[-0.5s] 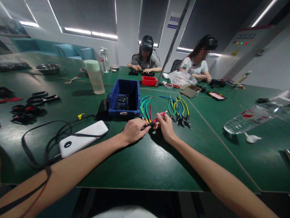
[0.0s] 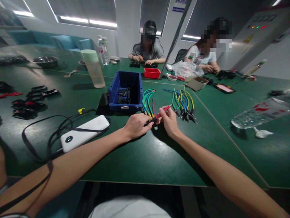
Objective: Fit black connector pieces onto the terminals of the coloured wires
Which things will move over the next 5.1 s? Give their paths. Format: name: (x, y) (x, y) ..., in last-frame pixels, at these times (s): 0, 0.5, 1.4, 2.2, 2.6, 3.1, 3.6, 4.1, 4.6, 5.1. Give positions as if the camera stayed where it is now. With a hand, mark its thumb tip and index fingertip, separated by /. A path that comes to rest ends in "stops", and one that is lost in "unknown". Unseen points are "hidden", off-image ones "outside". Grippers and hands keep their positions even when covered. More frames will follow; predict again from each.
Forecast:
red wire with black connector: (158, 116) (159, 114) (158, 112) (159, 112) (158, 112) (160, 113) (167, 108) (172, 105) stops
left hand: (153, 124)/(152, 122) (152, 122)/(152, 120) (150, 118)/(152, 115) (150, 119)/(152, 115) (151, 119)/(152, 116) (152, 120)/(153, 117) (150, 122)/(153, 117) stops
right hand: (160, 109)/(161, 111) (159, 109)/(161, 111) (158, 110)/(160, 112) (161, 108)/(161, 111) (159, 109)/(160, 111) (162, 107)/(162, 110) (169, 103)/(167, 106) (171, 101)/(168, 101) (172, 102)/(174, 100) (170, 104)/(173, 101)

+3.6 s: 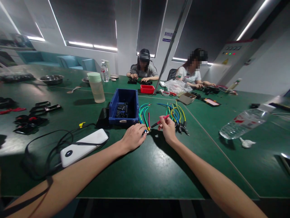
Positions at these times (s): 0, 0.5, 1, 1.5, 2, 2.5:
red wire with black connector: (160, 121) (164, 118) (168, 117) (167, 118) (165, 119) (164, 120)
right hand: (161, 117)/(160, 119) (163, 115)/(162, 114) (165, 115)/(167, 114) (164, 117)/(166, 114) (163, 120)/(164, 117) (162, 121)/(164, 118)

